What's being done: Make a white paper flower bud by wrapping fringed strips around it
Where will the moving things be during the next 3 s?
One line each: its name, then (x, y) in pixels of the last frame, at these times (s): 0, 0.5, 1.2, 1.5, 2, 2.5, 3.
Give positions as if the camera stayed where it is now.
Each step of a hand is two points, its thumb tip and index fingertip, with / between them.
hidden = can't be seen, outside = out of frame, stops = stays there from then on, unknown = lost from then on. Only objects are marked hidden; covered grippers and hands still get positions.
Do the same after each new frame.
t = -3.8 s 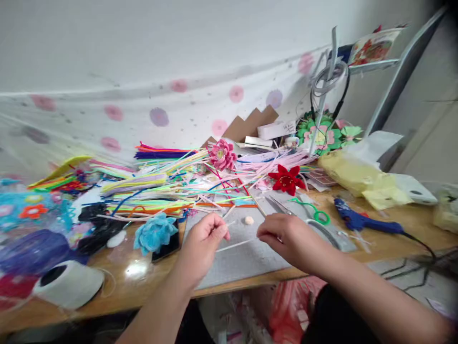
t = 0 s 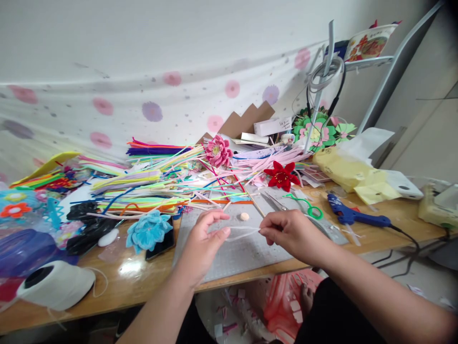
white string bundle: (242, 232) (260, 235) (247, 236) (241, 234) (236, 226) (238, 239) (243, 241)
left hand: (227, 227)/(226, 220) (262, 232)/(264, 235) (247, 230)/(244, 233) (243, 227)/(242, 231) (242, 228)/(242, 237) (243, 236)/(243, 251) (243, 243)/(242, 258)
right hand: (262, 230)/(263, 240) (267, 234)/(265, 244) (259, 248)/(261, 261) (257, 253)/(256, 266) (256, 257)/(251, 266) (253, 236)/(248, 232) (248, 226)/(247, 219)

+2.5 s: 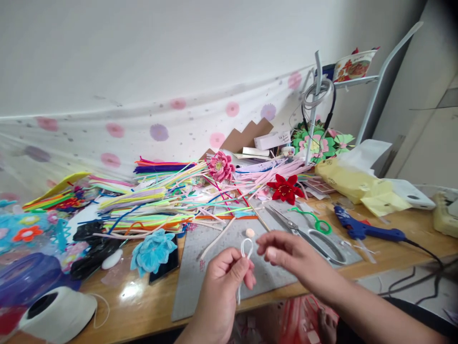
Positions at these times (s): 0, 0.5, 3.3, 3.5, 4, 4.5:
white string bundle: (245, 258) (250, 259) (218, 233) (218, 236) (217, 246) (227, 245)
large silver scissors: (308, 235) (308, 235) hidden (281, 264) (307, 233) (308, 235)
left hand: (250, 254)/(251, 271) (250, 262)/(250, 278) (214, 246)/(218, 256) (213, 246)/(215, 258) (220, 232)/(218, 239) (227, 233)/(226, 237)
right hand: (261, 254)/(255, 250) (254, 243)/(253, 236) unknown

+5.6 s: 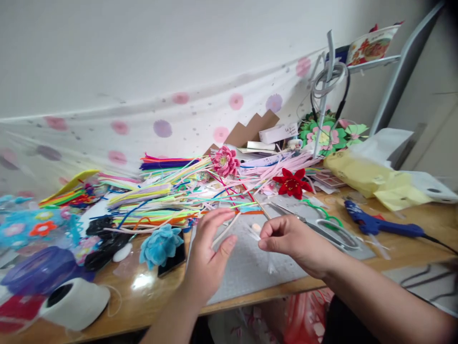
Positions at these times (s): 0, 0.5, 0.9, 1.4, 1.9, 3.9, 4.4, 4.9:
white string bundle: (266, 248) (265, 251) (266, 248) (269, 248) (269, 249) (230, 224) (235, 227) (235, 233)
left hand: (238, 234)/(236, 215) (259, 243)/(264, 251) (266, 244)/(260, 250) (270, 248)/(265, 257) (271, 257)/(267, 267) (229, 233)/(232, 236) (232, 238)/(236, 244) (231, 242)/(235, 249)
right hand: (255, 247)/(264, 247) (258, 241)/(265, 245) (260, 227)/(269, 236) (262, 229)/(268, 237) (270, 235)/(276, 243) unknown

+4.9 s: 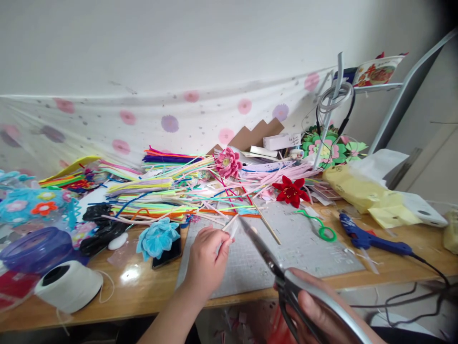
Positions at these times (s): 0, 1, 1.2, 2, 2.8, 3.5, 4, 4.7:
white string bundle: (232, 231) (250, 261) (250, 285) (257, 268) (249, 266) (251, 259) (253, 260) (255, 238)
pale pink pipe cleaner: (228, 224) (228, 224) (228, 224) (221, 231) hidden hidden hidden hidden
left hand: (227, 239)/(231, 246) (251, 264)/(247, 272) (254, 285)/(252, 290) (207, 242)/(209, 247) (150, 207)/(150, 200) outside (241, 227)/(244, 220) (233, 229)/(239, 225)

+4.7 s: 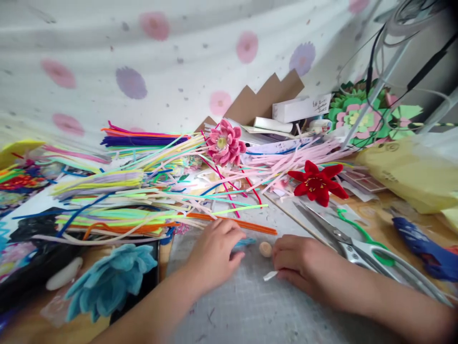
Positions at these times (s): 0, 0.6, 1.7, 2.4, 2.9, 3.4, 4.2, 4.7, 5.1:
white string bundle: (271, 275) (250, 274) (250, 264) (257, 262) (256, 255) stops
left hand: (235, 252)/(243, 244) (260, 270)/(255, 266) (261, 280)/(258, 270) (257, 269)/(253, 272) (262, 263)/(255, 271) (264, 265)/(256, 274) (267, 270)/(259, 264) (260, 258)/(251, 264) (259, 257)/(251, 264)
right hand: (268, 278)/(272, 282) (258, 268)/(264, 278) (262, 264)/(256, 268) (262, 262)/(263, 267) (256, 264)/(259, 254) (254, 264)/(257, 260) (253, 259)/(264, 261) stops

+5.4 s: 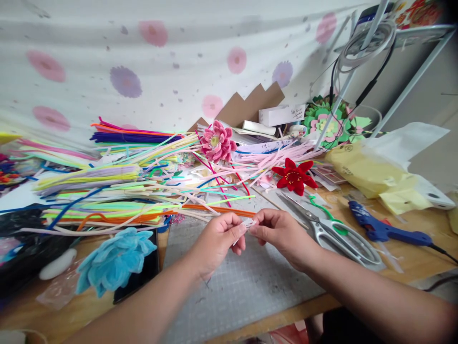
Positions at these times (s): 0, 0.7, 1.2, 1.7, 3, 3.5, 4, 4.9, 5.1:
white string bundle: (248, 225) (245, 227) (244, 228) (243, 231) (218, 247) (229, 245) (216, 246) hidden hidden
single short white string: hidden hidden hidden hidden (251, 247) (244, 236) (257, 251) (242, 265) (241, 258)
left hand: (250, 224)/(244, 234) (249, 223)/(243, 232) (253, 227)/(247, 234) (251, 225)/(244, 234) (212, 236)/(213, 245) (242, 242)/(237, 249) (213, 240)/(207, 246) (256, 256)/(253, 259) (252, 248)/(248, 252)
right hand: (245, 227)/(254, 231) (250, 227)/(256, 230) (248, 226)/(255, 232) (247, 226)/(252, 232) (252, 232)/(258, 238) (243, 232)/(252, 240) (256, 240)/(265, 246) (257, 243)/(263, 253) (256, 234)/(261, 242)

